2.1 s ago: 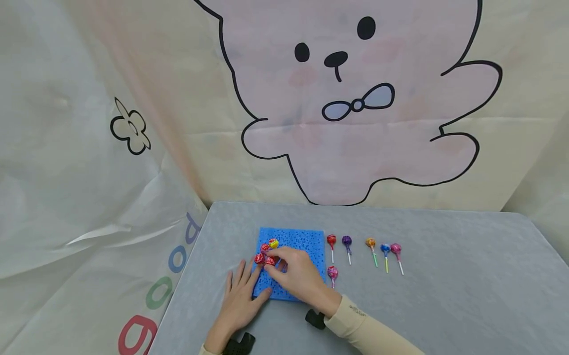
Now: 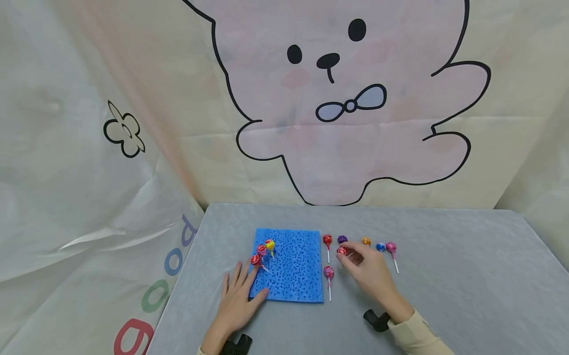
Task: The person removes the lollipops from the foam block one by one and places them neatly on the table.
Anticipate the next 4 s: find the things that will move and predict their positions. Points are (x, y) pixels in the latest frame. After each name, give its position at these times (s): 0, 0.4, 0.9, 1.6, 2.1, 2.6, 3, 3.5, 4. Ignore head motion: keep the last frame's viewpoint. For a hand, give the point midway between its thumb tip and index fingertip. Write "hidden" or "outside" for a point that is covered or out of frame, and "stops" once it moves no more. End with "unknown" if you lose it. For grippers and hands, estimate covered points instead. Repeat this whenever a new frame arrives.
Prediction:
red lollipop: (341, 251) (351, 251) (350, 251) (348, 257) (345, 265) stops
right hand: (343, 254) (353, 253) (352, 253) (349, 259) (347, 266) (345, 270) (345, 271) (346, 265) (350, 248)

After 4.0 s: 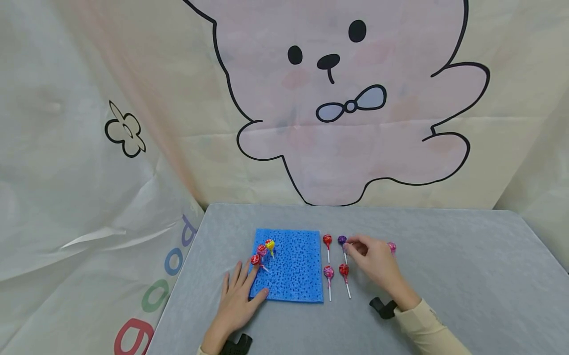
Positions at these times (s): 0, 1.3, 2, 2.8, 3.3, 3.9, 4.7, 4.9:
right hand: (349, 248) (320, 251) (292, 260) (270, 263) (258, 262) stops

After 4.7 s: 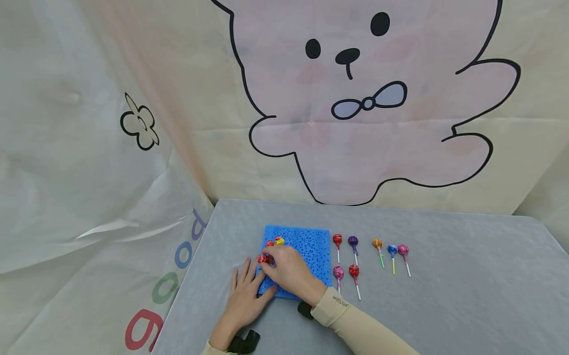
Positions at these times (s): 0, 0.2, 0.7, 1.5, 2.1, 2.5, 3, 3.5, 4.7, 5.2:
red lollipop: (262, 258) (262, 258) (261, 252) (267, 251) (278, 250) (294, 248) (311, 245) (324, 242) (353, 240) (368, 242)
right hand: (263, 261) (264, 260) (262, 255) (268, 255) (280, 253) (296, 252) (314, 250) (328, 247) (356, 244) (371, 246)

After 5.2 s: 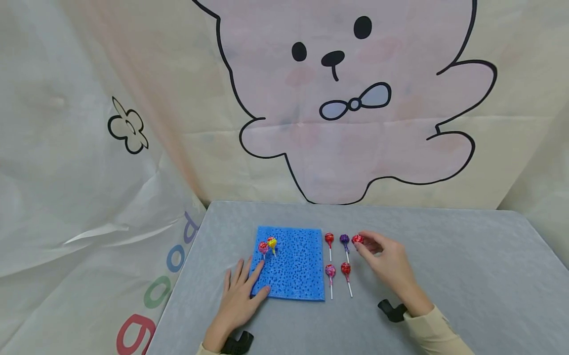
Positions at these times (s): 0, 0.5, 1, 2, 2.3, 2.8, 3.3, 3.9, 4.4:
red lollipop: (357, 240) (368, 241) (370, 242) (368, 258) (367, 264) (366, 269) stops
right hand: (361, 243) (373, 244) (374, 245) (371, 259) (370, 267) (370, 271) (371, 268) (376, 251) (377, 235)

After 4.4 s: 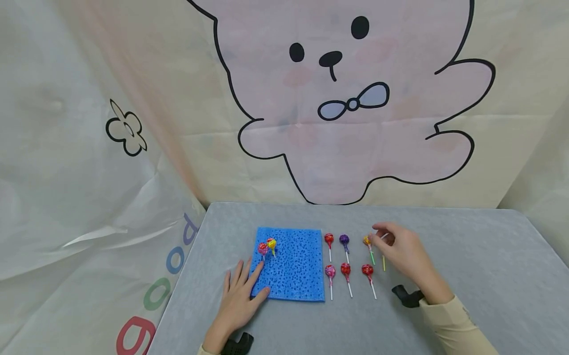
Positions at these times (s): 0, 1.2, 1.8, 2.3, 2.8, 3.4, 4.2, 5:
right hand: (377, 235) (345, 242) (324, 245) (304, 250) (289, 255) (275, 253) (262, 251) (258, 254)

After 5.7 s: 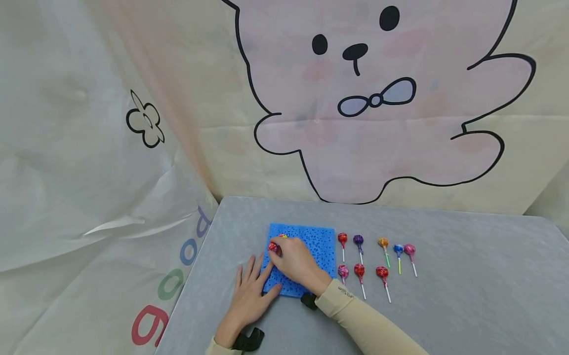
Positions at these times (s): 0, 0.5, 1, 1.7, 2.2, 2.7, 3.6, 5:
pink and red lollipop: (273, 247) (274, 245) (284, 247) (306, 245) (321, 243) (337, 242) (363, 246) (405, 252)
right hand: (272, 249) (273, 247) (282, 250) (305, 249) (320, 246) (337, 246) (364, 249) (405, 254)

